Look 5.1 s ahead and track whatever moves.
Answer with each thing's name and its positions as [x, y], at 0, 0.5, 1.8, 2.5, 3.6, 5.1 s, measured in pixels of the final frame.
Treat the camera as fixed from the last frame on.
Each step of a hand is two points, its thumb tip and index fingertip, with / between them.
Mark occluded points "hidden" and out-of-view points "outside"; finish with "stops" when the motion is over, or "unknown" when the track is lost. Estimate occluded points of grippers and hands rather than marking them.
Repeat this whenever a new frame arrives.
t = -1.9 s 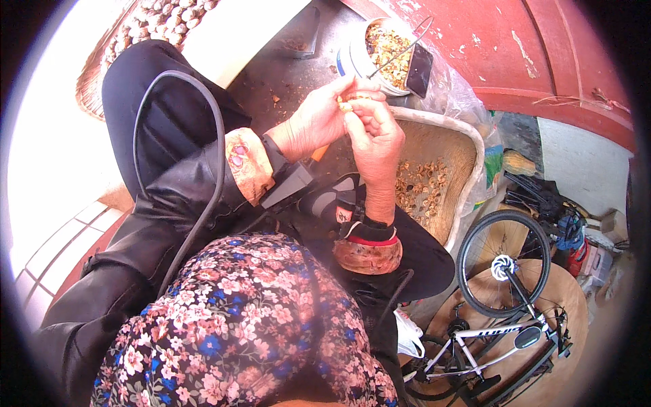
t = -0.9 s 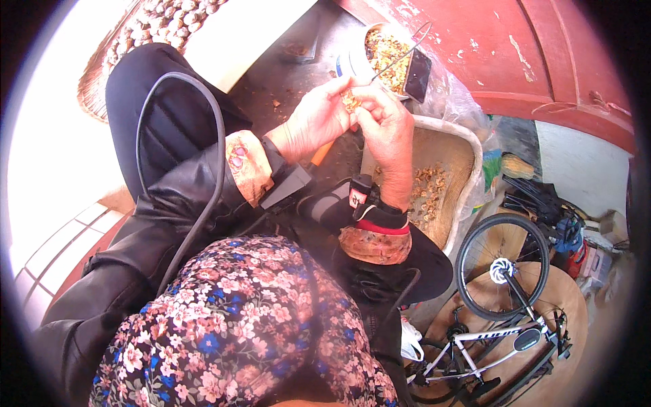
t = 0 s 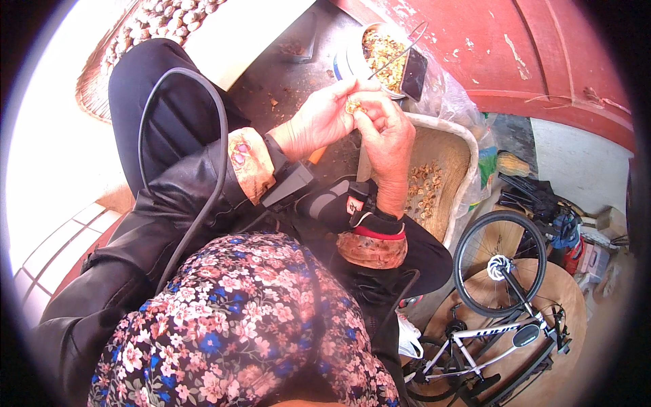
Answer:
cracked walnut piece: [353, 106] [365, 105] [367, 107] [363, 104] [368, 96] [366, 101]
left hand: [352, 78]/[381, 90] [360, 85]/[383, 93] [363, 94]/[376, 97] [355, 90]/[367, 93] [358, 87]/[367, 80] [359, 91]/[366, 93]
right hand: [363, 111]/[364, 101] [369, 112]/[375, 108] [379, 114]/[379, 111] [393, 104]/[392, 99] [368, 108]/[377, 98] [375, 108]/[378, 104]

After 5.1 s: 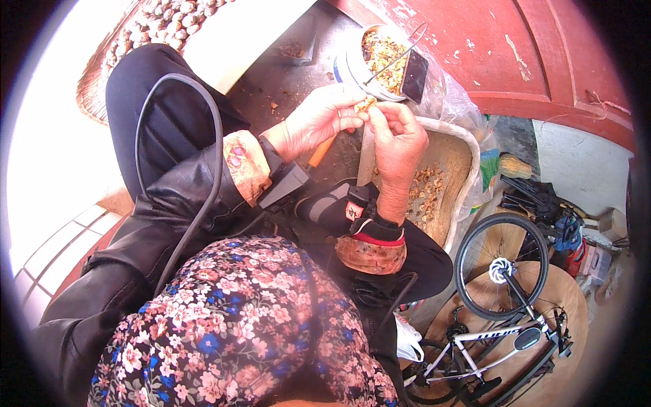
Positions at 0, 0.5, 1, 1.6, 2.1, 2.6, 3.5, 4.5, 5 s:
cracked walnut piece: [365, 104] [369, 104] [368, 103] [366, 104] [354, 93] [353, 95] [344, 88] hidden hidden
left hand: [358, 94]/[365, 96] [360, 95]/[360, 98] [359, 98]/[361, 98] [358, 95]/[361, 97] [343, 87]/[353, 90] [343, 88]/[354, 90] [340, 71]/[356, 80] [338, 68]/[371, 81] [342, 71]/[378, 87]
right hand: [374, 111]/[377, 107] [374, 110]/[378, 108] [371, 107]/[376, 106] [370, 112]/[372, 109] [405, 76]/[409, 72] [372, 92]/[368, 81] [342, 97]/[352, 96] [434, 144]/[451, 138] [350, 113]/[354, 104]

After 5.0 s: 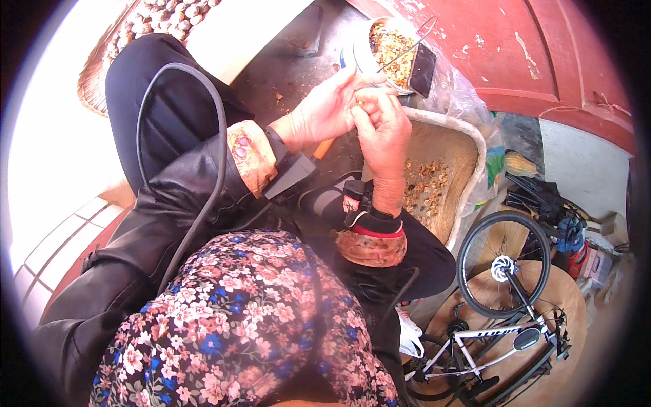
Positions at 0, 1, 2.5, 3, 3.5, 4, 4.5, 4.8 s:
left hand: [351, 63]/[388, 80] [347, 57]/[389, 77] [339, 171]/[333, 179] [332, 169]/[326, 177] [329, 165]/[325, 173] [329, 158]/[321, 168] [332, 156]/[330, 165] [323, 156]/[323, 163]
right hand: [359, 106]/[363, 97] [349, 107]/[352, 107] [344, 102]/[346, 100] [334, 119]/[345, 112] [328, 120]/[332, 115] [320, 111]/[322, 109] [366, 95]/[370, 94] [389, 76]/[393, 71]

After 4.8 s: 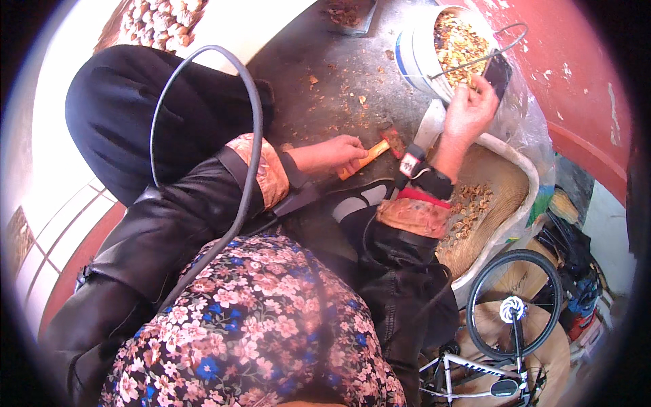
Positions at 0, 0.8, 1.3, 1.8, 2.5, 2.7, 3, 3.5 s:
left hand: [366, 154]/[364, 161] [342, 163]/[335, 172] [349, 163]/[343, 169] [341, 162]/[344, 165] [336, 156]/[342, 163] [334, 154]/[342, 160] [336, 160]/[339, 166] [354, 157]/[352, 161]
right hand: [460, 82]/[466, 77] [327, 85]/[330, 82] [354, 96]/[354, 89] [328, 74]/[333, 66] [322, 76]/[325, 68] [325, 77]/[327, 72] [326, 77]/[329, 74] [474, 91]/[483, 91]

